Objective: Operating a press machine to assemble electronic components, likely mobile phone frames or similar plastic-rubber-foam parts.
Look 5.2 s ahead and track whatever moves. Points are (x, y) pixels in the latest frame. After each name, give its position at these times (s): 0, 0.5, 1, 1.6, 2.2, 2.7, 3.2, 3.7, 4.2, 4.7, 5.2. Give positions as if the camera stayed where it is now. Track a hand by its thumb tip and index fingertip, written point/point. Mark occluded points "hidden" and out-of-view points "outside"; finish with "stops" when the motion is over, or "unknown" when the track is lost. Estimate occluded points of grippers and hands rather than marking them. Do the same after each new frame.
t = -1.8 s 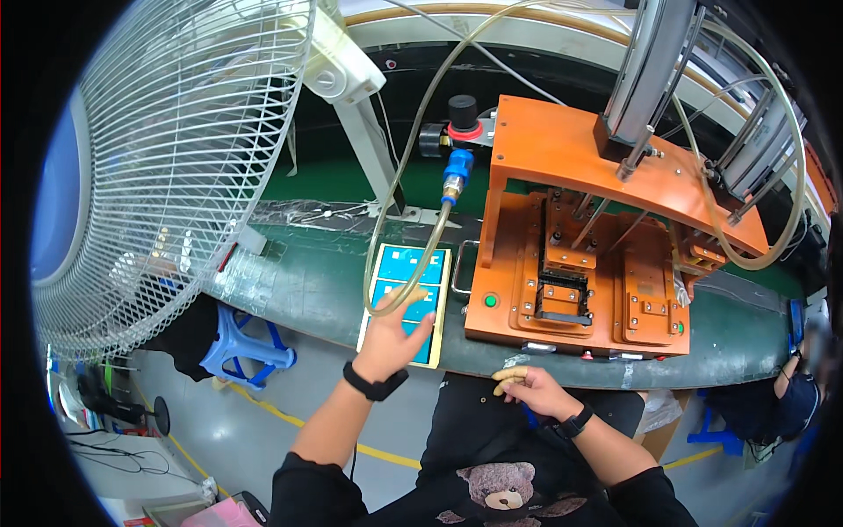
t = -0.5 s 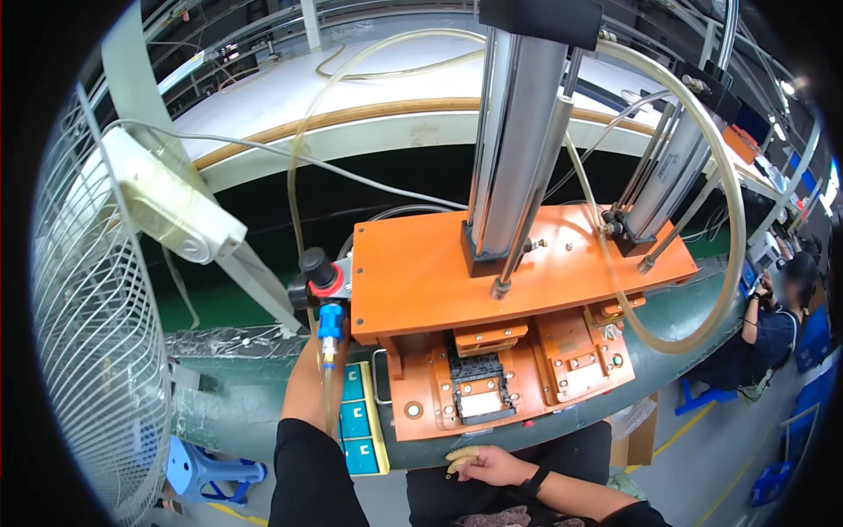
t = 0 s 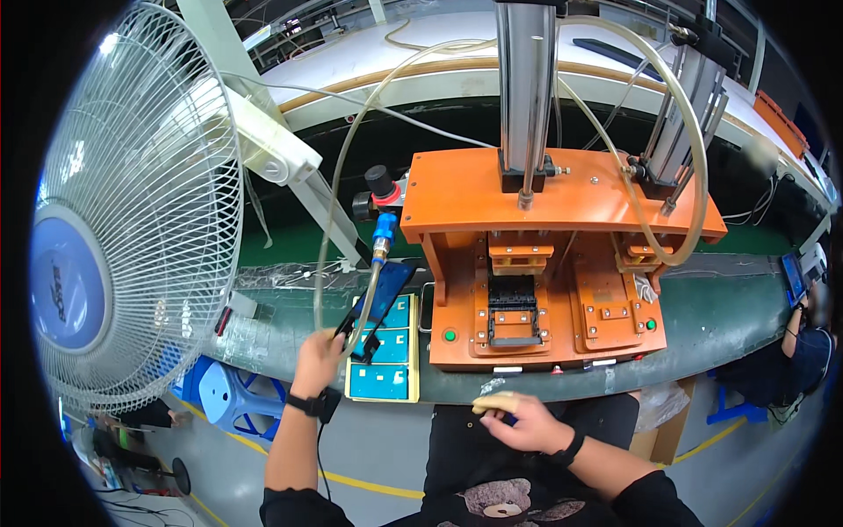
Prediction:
black phone frame: (512, 310) (518, 305) (714, 339) (678, 317) stops
black phone frame: (373, 307) (298, 337) stops
black phone frame: hidden hidden hidden hidden hidden hidden hidden hidden (679, 270) (570, 366) (509, 310)
blue adhesive film: (379, 382) (379, 382) (379, 382) (382, 381) (337, 367) (498, 424) (504, 297) (509, 293) (513, 279) (513, 279) hidden
left hand: (341, 339)/(340, 339) (274, 362)/(273, 365) (279, 370)/(264, 365) (408, 400)/(394, 382) (299, 372)/(297, 369) (431, 417)/(434, 411) (455, 246)/(456, 228) (466, 253)/(464, 237) (465, 274)/(463, 256) (548, 457)/(573, 401) (494, 339)/(513, 295)
right hand: (487, 423)/(477, 404) (524, 344)/(520, 334) (745, 387)/(740, 376) (691, 351)/(682, 366) (413, 423)/(406, 402) (524, 441)/(517, 420) (672, 305)/(668, 295) (636, 229)/(640, 223) (687, 256)/(679, 260) (592, 427)/(556, 400) (665, 345)/(695, 328)

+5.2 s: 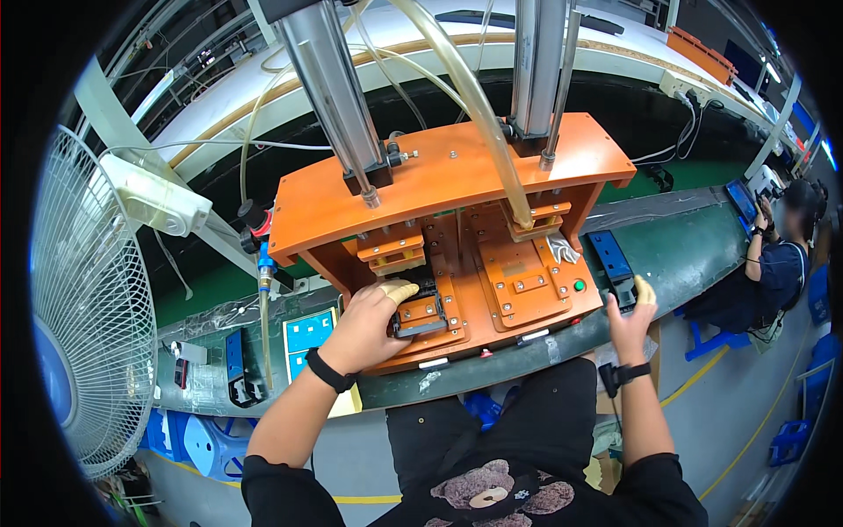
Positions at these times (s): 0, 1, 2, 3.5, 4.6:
black phone frame: (418, 303) (423, 311) (423, 311) (590, 236) (600, 247)
blue adhesive film: (303, 364) (303, 364) (243, 353) (375, 300) (399, 291)
left hand: (409, 335)/(414, 288) (388, 380)/(372, 345) (224, 353)/(224, 352) (332, 280)/(330, 273) (362, 246)/(354, 232)
right hand: (605, 300)/(635, 275) (606, 281)/(617, 244) (373, 424)/(350, 403) (611, 261)/(604, 268) (604, 214)/(611, 204)

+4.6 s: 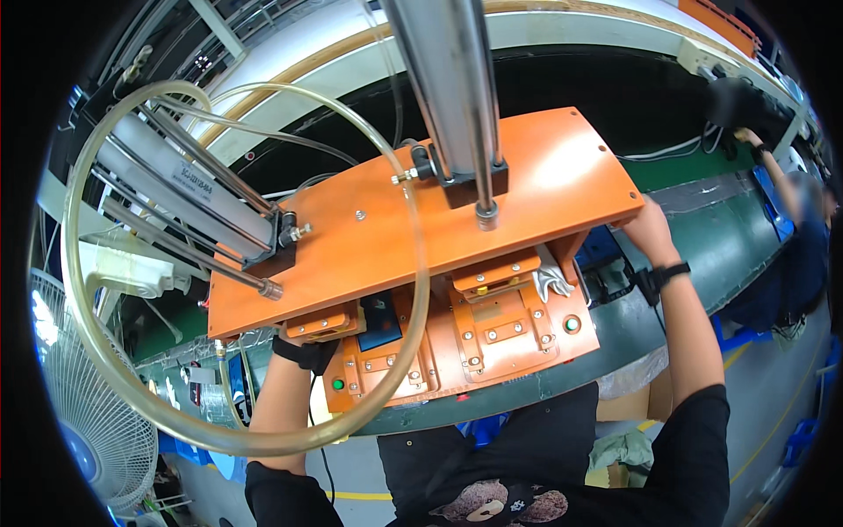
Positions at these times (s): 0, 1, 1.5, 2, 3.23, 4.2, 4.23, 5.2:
black phone frame: hidden (648, 240) (522, 391) (390, 395) (372, 360) stops
blue adhesive film: (286, 372) (286, 372) (286, 372) (286, 372) (286, 372) (278, 371) (275, 375) (398, 459)
pale yellow backing sheet: (305, 406) (305, 406) (305, 406) (305, 406) (305, 406) (282, 396) (280, 398) (442, 449)
left hand: (335, 276)/(327, 260) (366, 278)/(357, 251) (358, 370)/(341, 334) (412, 453)/(388, 401) (360, 419)/(340, 387) (297, 430)/(294, 425) (295, 435)/(292, 429) (367, 455)/(366, 449)
right hand: (610, 217)/(619, 203) (670, 268)/(659, 269) (552, 457)/(519, 415) (448, 410)/(398, 397) (451, 445)/(440, 442) (386, 449)/(378, 449) (377, 449)/(369, 448) (488, 450)/(486, 439)

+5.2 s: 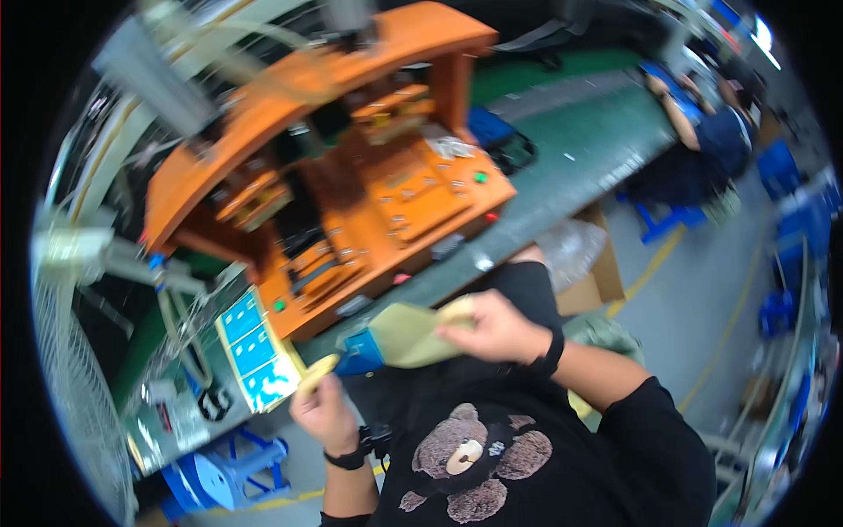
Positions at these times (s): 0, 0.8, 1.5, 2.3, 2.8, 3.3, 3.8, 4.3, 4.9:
black phone frame: (304, 244) (304, 244) (563, 174) (524, 126) (524, 126) (524, 126) hidden hidden hidden
blue adhesive film: (358, 352) (374, 339) (305, 261) (296, 222) (301, 227) (300, 210) stops
left hand: (330, 376)/(326, 368) (368, 361)/(362, 350) (269, 255)/(263, 243) (238, 213)/(242, 204) (229, 211)/(246, 191) (280, 243)/(271, 222) (318, 338)/(306, 318) (342, 350)/(326, 326) (334, 356)/(321, 337)
right hand: (451, 329)/(444, 320) (405, 281)/(396, 246) (641, 174)/(624, 173) (570, 159)/(566, 172) (571, 158)/(567, 170) (578, 147)/(571, 154) (456, 94)/(478, 76) (480, 84)/(485, 80) (447, 77)/(450, 75)

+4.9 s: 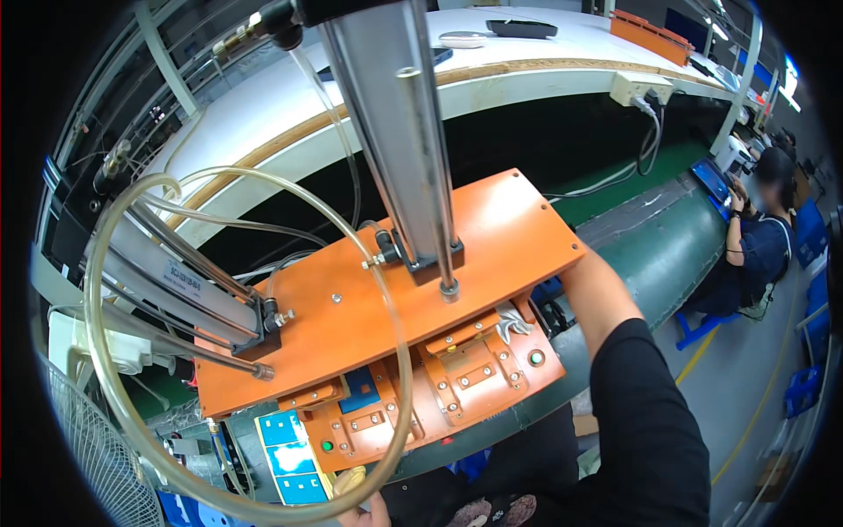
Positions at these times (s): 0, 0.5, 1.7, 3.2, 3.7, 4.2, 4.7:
black phone frame: hidden (600, 350) (359, 410) (363, 417) (363, 417) (442, 462) (644, 258)
blue adhesive film: (300, 489) (300, 489) (300, 489) (298, 492) outside (352, 458) (334, 369)
left hand: (373, 491)/(363, 476) (466, 511)/(452, 485) (367, 450)/(356, 400) (286, 482)/(281, 477) outside (327, 419)/(323, 403) (303, 342)/(299, 323)
right hand: (504, 209)/(507, 202) (609, 399)/(589, 381) (466, 480)/(458, 469) (346, 483)/(353, 484) (383, 472)/(366, 454) (546, 442)/(531, 429) (668, 295)/(660, 287)

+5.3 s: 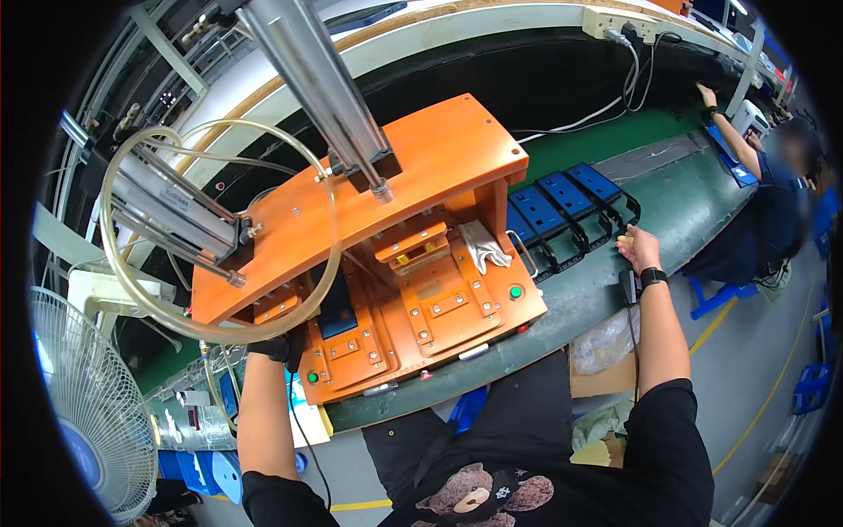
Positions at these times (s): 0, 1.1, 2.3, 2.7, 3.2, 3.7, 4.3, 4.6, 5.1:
left hand: (298, 297)/(300, 282) (336, 331)/(331, 315) (305, 379)/(306, 361) stops
right hand: (630, 225)/(626, 230) (605, 286)/(605, 277) (607, 254)/(616, 248) (606, 230)/(621, 225) (605, 233)/(615, 228) (601, 238)/(614, 230) (626, 242)/(627, 244) (596, 281)/(611, 263) (590, 286)/(607, 263)

